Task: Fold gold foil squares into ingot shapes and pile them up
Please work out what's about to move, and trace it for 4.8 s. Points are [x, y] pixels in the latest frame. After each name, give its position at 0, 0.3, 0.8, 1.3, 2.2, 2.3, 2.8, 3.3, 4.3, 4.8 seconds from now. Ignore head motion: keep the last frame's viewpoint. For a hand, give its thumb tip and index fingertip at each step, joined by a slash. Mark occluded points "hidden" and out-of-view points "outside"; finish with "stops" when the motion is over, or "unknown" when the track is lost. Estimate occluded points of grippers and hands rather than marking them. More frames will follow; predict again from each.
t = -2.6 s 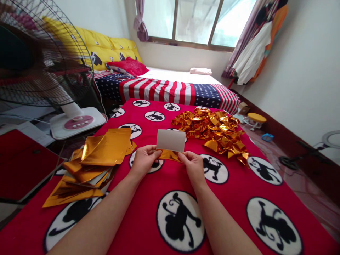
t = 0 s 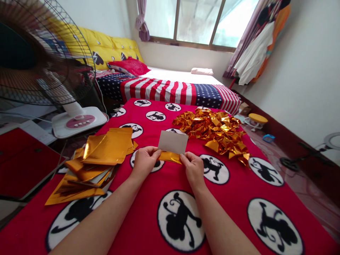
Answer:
gold foil square with white back: [173, 147] [170, 152] [170, 153] [170, 153] [173, 153] [173, 153] [169, 155] [173, 155] [178, 147] [178, 147]
left hand: [162, 150]/[162, 152] [160, 155]/[161, 157] [159, 155]/[160, 157] [160, 157]/[165, 160] [164, 156]/[164, 159] [164, 157]/[164, 159] [164, 159]/[163, 157] [165, 161]/[159, 160] [169, 151]/[168, 153] [169, 152]/[169, 152]
right hand: [181, 155]/[184, 164] [180, 156]/[180, 164] [180, 159]/[180, 163] [180, 159]/[183, 158] [147, 159]/[163, 142] [147, 161]/[164, 144] [164, 169]/[177, 153] [176, 168]/[189, 149] [186, 155]/[184, 160] [185, 155]/[183, 159]

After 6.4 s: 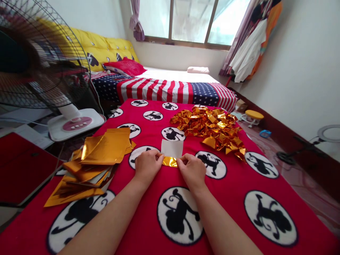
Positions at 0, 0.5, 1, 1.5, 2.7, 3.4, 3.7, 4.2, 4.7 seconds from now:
gold foil square with white back: [172, 153] [172, 154] [174, 154] [171, 153] [171, 154] [172, 154] [173, 151] [175, 157] [174, 174]
left hand: [162, 156]/[159, 160] [165, 157]/[164, 157] [161, 153]/[160, 155] [164, 158]/[163, 158] [168, 168]/[165, 149] [164, 164]/[168, 162] [165, 160]/[169, 160] [166, 161]/[169, 161] [166, 156]/[165, 158]
right hand: [180, 159]/[181, 163] [181, 159]/[180, 160] [138, 170]/[157, 146] [163, 183]/[176, 158] [169, 180]/[176, 158] [176, 177]/[179, 157] [181, 172]/[179, 156] [181, 161]/[180, 154] [184, 156]/[182, 160]

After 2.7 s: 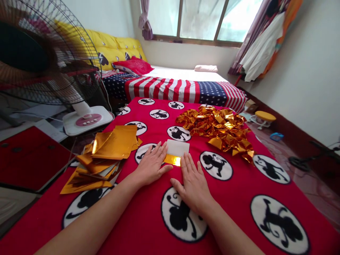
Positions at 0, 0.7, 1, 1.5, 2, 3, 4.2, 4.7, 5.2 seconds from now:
gold foil square with white back: [176, 153] [177, 152] [178, 150] [180, 156] [179, 172] [179, 178] [182, 177] [179, 165] [179, 169]
left hand: [172, 166]/[170, 147] [168, 161]/[173, 160] [170, 158]/[174, 158] [171, 159]/[173, 159] [171, 154]/[170, 156] [176, 162]/[173, 166] [171, 155]/[169, 159] [169, 154]/[163, 149] [171, 158]/[171, 156]
right hand: [173, 178]/[181, 157] [181, 176]/[183, 155] [185, 171]/[184, 154] [185, 160]/[185, 153] [189, 155]/[187, 159] [185, 160]/[185, 164] [190, 159]/[191, 163] [196, 154]/[194, 154] [192, 158]/[190, 157]

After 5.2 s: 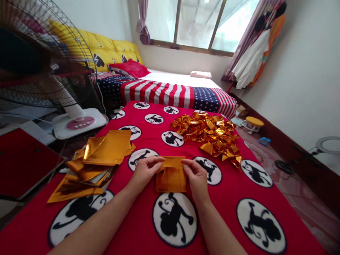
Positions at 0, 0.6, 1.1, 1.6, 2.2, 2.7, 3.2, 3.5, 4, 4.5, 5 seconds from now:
left hand: [164, 164]/[164, 161] [167, 169]/[169, 162] [167, 167]/[168, 162] [170, 173]/[171, 165] [167, 167]/[168, 166] [167, 166]/[168, 165] [164, 163]/[166, 168] [165, 165]/[165, 165] [166, 165]/[165, 159] stops
right hand: [184, 164]/[182, 162] [176, 170]/[176, 164] [176, 169]/[176, 165] [174, 170]/[174, 167] [176, 168]/[176, 167] [178, 167]/[182, 169] [181, 166]/[182, 167] [182, 167]/[183, 168] [182, 166]/[188, 165] [183, 165]/[190, 163] [184, 166]/[191, 162]

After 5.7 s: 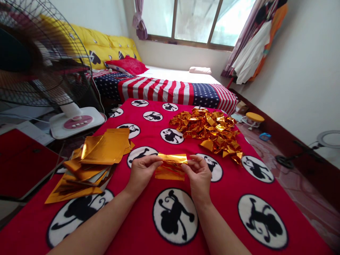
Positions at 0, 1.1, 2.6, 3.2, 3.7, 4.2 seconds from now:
gold foil square with white back: [171, 166] [171, 168] [169, 175] [168, 175] [167, 178] [167, 180]
left hand: [162, 162]/[162, 160] [159, 161]/[161, 164] [161, 164]/[164, 166] [168, 166]/[168, 165] [168, 169]/[169, 171] [168, 171]/[169, 173]
right hand: [183, 164]/[191, 158] [181, 164]/[183, 162] [182, 164]/[182, 166] [181, 167]/[181, 169] [175, 170]/[177, 168] [172, 171]/[173, 173]

